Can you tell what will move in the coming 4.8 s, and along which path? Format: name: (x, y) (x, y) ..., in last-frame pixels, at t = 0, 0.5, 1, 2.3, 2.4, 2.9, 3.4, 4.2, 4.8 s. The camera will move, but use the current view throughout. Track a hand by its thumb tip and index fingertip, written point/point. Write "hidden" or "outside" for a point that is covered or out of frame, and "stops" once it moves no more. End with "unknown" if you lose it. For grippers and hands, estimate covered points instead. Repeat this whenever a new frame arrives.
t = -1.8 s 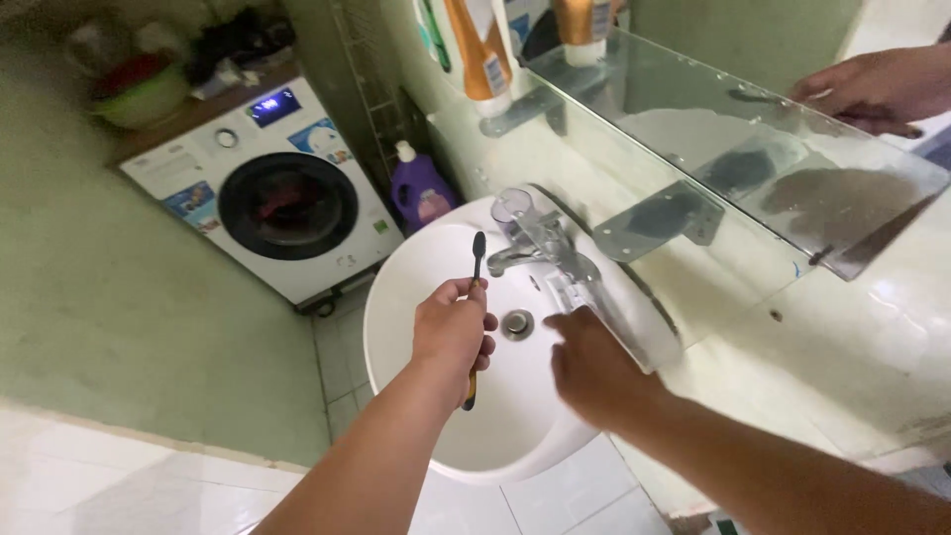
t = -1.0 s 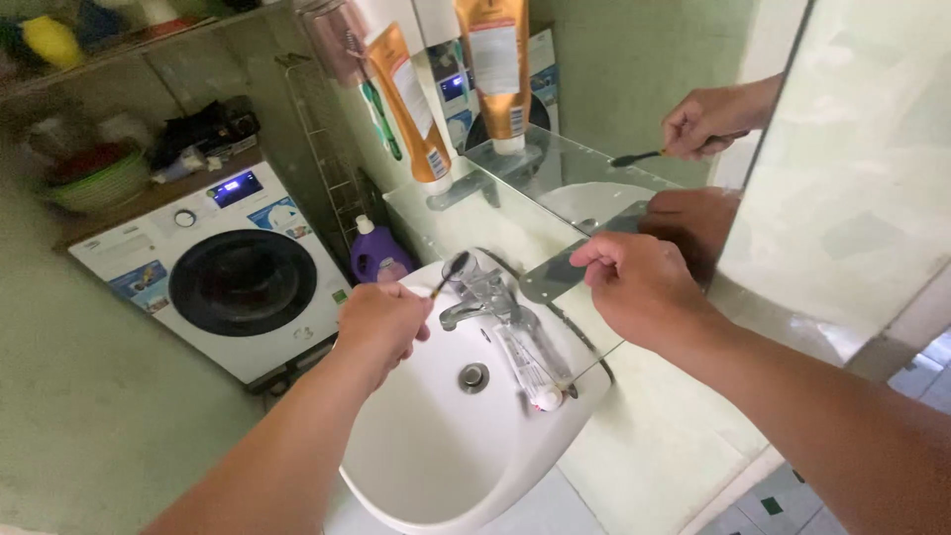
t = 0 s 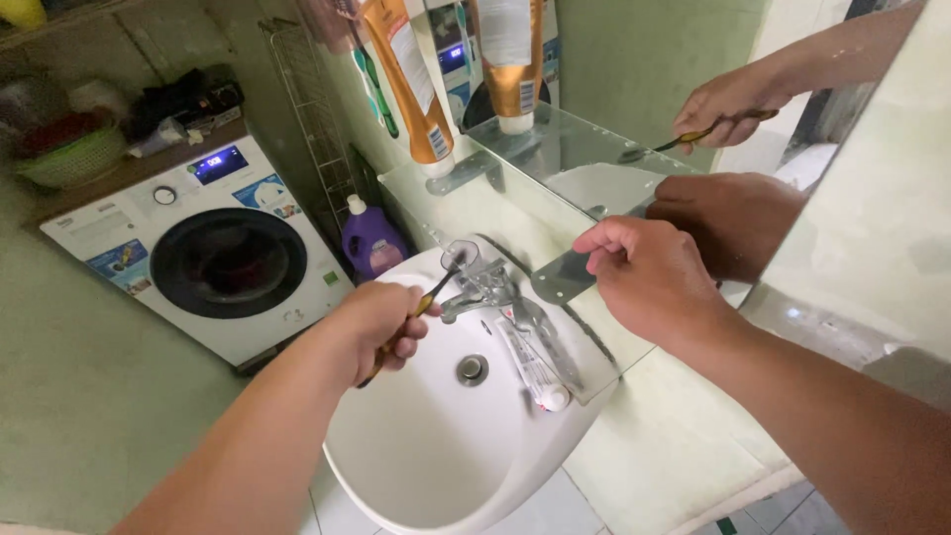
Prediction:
yellow and black toothbrush: (416, 312) (406, 331) (396, 305) (407, 331) (400, 304) (440, 302) (466, 299) (459, 248) (490, 280)
left hand: (413, 297)/(431, 315) (411, 314)/(416, 334) (406, 296)/(413, 319) (422, 309)/(430, 340) (416, 289)/(428, 314) (446, 275)/(462, 299) (468, 301)/(483, 301) (453, 266)/(461, 257) (461, 292)/(482, 276)

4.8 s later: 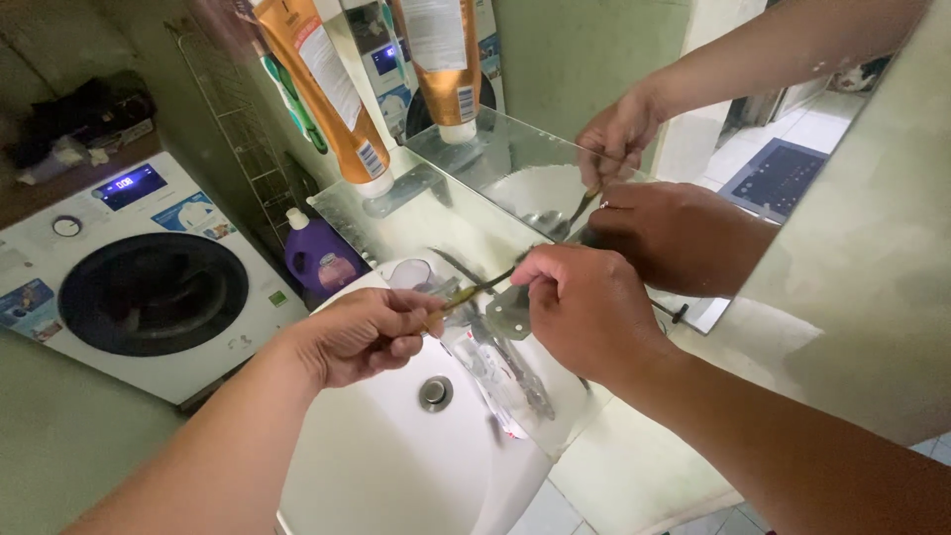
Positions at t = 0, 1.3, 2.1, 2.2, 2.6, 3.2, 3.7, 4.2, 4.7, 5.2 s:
yellow and black toothbrush: (446, 305) (415, 308) (433, 322) (436, 314) (398, 278) (494, 315) (525, 347) (515, 332) (552, 357) (558, 329)
left hand: (415, 321)/(438, 301) (407, 330)/(423, 320) (404, 350)/(418, 316) (400, 340)/(415, 308) (389, 305)/(403, 277) (463, 338)/(482, 311) (485, 357)/(504, 337) (497, 362)/(517, 344) (509, 366)/(533, 353) (508, 341)/(543, 332)
right hand: (540, 282)/(522, 284) (539, 351)/(526, 357) (588, 301)/(568, 308) (588, 301)/(568, 309) (581, 311)/(562, 316) (604, 371)/(592, 389) (617, 406)/(607, 419) (611, 404)/(604, 418) (622, 397)/(612, 413) (614, 386)/(610, 404)

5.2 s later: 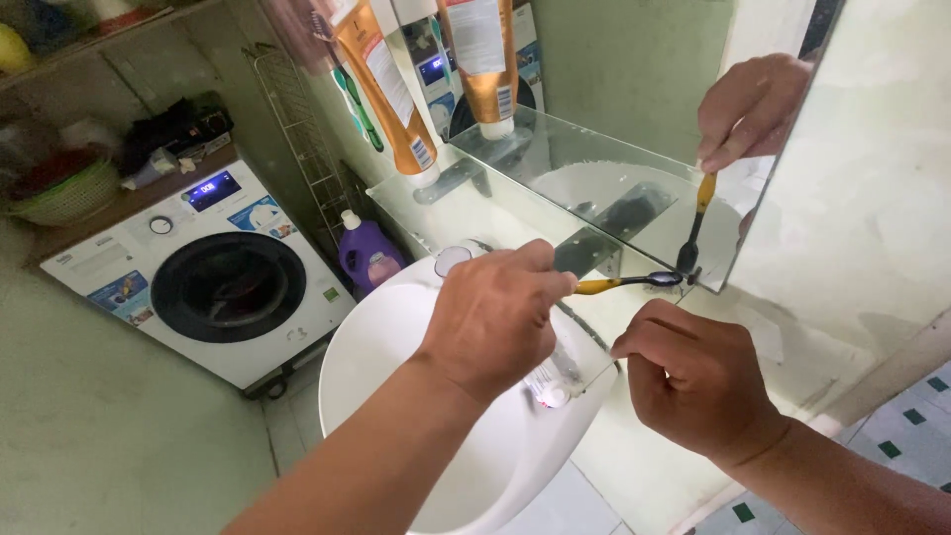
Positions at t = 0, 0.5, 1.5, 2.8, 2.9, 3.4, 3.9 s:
yellow and black toothbrush: (580, 287) (571, 267) (550, 252) (538, 338) (564, 348) (558, 322) (586, 343)
left hand: (535, 298)/(566, 289) (532, 264)/(549, 258) (519, 251)/(531, 249) (523, 371)/(530, 363) (540, 376)/(548, 360) (539, 351)/(547, 337) (561, 371)/(585, 347)
right hand: (633, 340)/(628, 356) (648, 335)/(636, 344) (661, 329)/(649, 339) (635, 373)/(615, 367) (638, 377)/(618, 369) (633, 366)/(612, 359) (637, 369)/(620, 367)

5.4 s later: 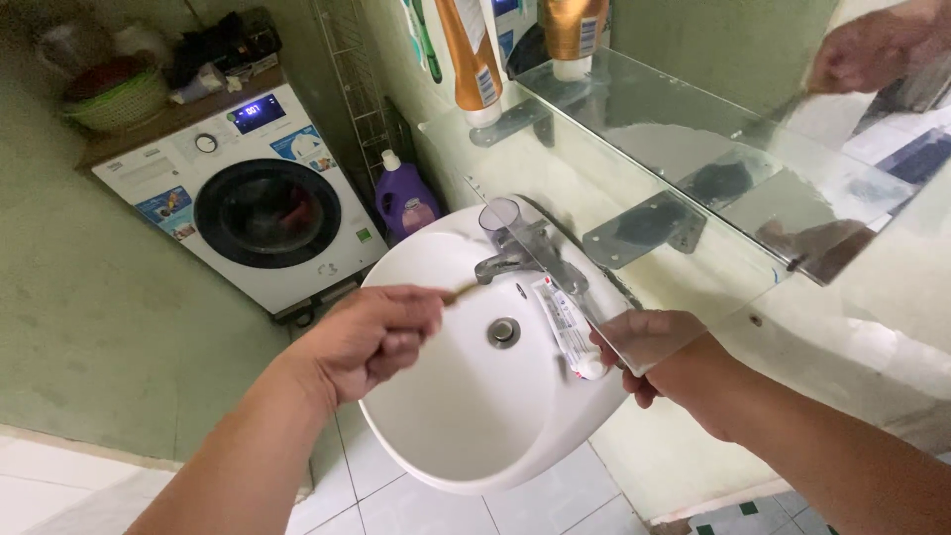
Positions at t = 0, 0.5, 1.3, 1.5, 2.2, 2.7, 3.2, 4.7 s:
yellow and black toothbrush: (443, 300) (440, 256) (435, 209) (389, 186) (378, 182) (396, 168) (399, 191) (414, 193)
left hand: (429, 301)/(443, 297) (422, 254)/(432, 256) (422, 216)/(430, 213) (390, 194)/(387, 201) (376, 185)/(374, 193) (390, 176)/(386, 172) (387, 202)/(388, 196) (397, 194)/(403, 186)
right hand: (606, 334)/(595, 351) (592, 310)/(580, 317) (589, 254)/(564, 252) (592, 249)/(573, 259) (597, 256)/(576, 263) (540, 367)/(520, 346) (491, 267)/(467, 261) (577, 200)/(567, 203)

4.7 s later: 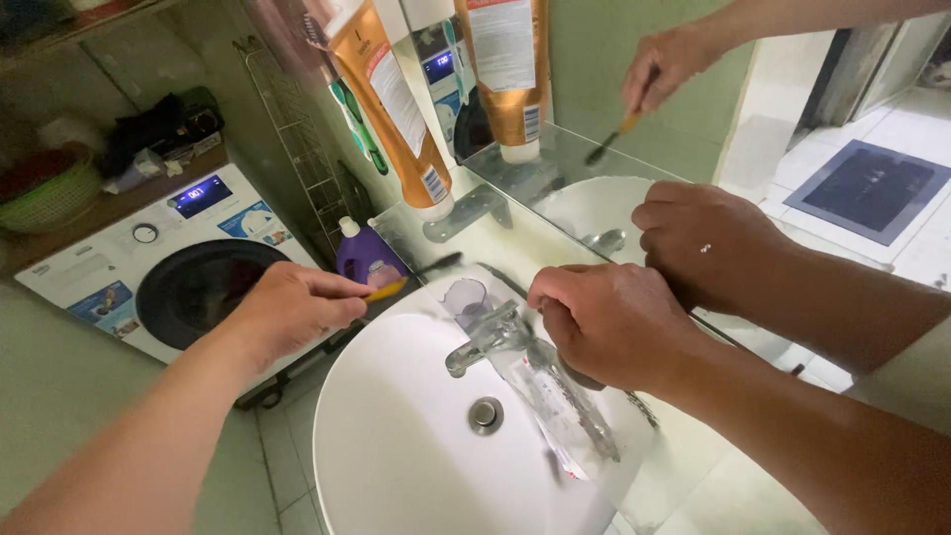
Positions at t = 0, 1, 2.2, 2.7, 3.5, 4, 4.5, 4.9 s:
yellow and black toothbrush: (374, 294) (351, 294) (384, 282) (541, 301) (528, 298) (518, 315) (518, 289) (545, 267)
orange tube with white cap: (389, 107) (389, 107) (389, 107) (389, 107) outside outside outside outside
left hand: (355, 300)/(361, 287) (335, 315)/(341, 300) (369, 300)/(372, 300) (426, 196)/(383, 189) outside outside outside (478, 225)/(468, 233)
right hand: (548, 306)/(538, 308) (547, 305)/(538, 305) (525, 305)/(525, 307) (522, 256)/(514, 291) (512, 280)/(497, 301) (603, 261)/(636, 257) (591, 214)/(591, 252) (535, 249)/(517, 265)

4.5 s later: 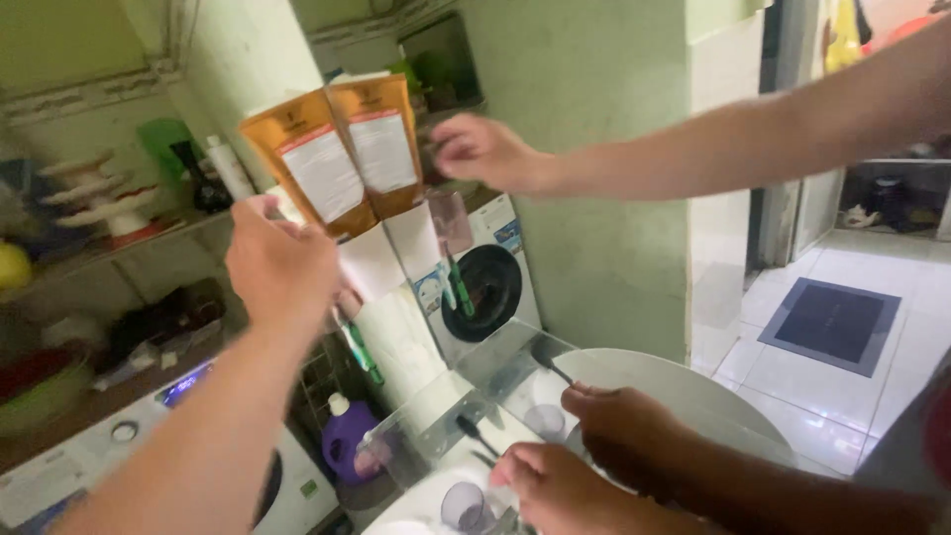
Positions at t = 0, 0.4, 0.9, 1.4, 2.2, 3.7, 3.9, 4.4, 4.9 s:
yellow and black toothbrush: (514, 476) (536, 458) (515, 463) (455, 486) (387, 404) (436, 450) (453, 483) (421, 451) (455, 487)
left hand: (325, 234)/(283, 215) (470, 418)/(461, 424) (511, 481)/(499, 463) (438, 497)/(439, 497) (385, 418)/(379, 421) (425, 470)/(420, 467) (424, 479)/(426, 481) (425, 474)/(420, 478) (429, 490)/(423, 487)
right hand: (574, 395)/(580, 431) (525, 441)/(510, 455) (512, 444)/(510, 455) (541, 461)/(550, 463) (529, 468)/(542, 499) (530, 461)/(532, 481) (531, 464)/(533, 484) (533, 461)/(534, 481) (528, 499)/(538, 504)

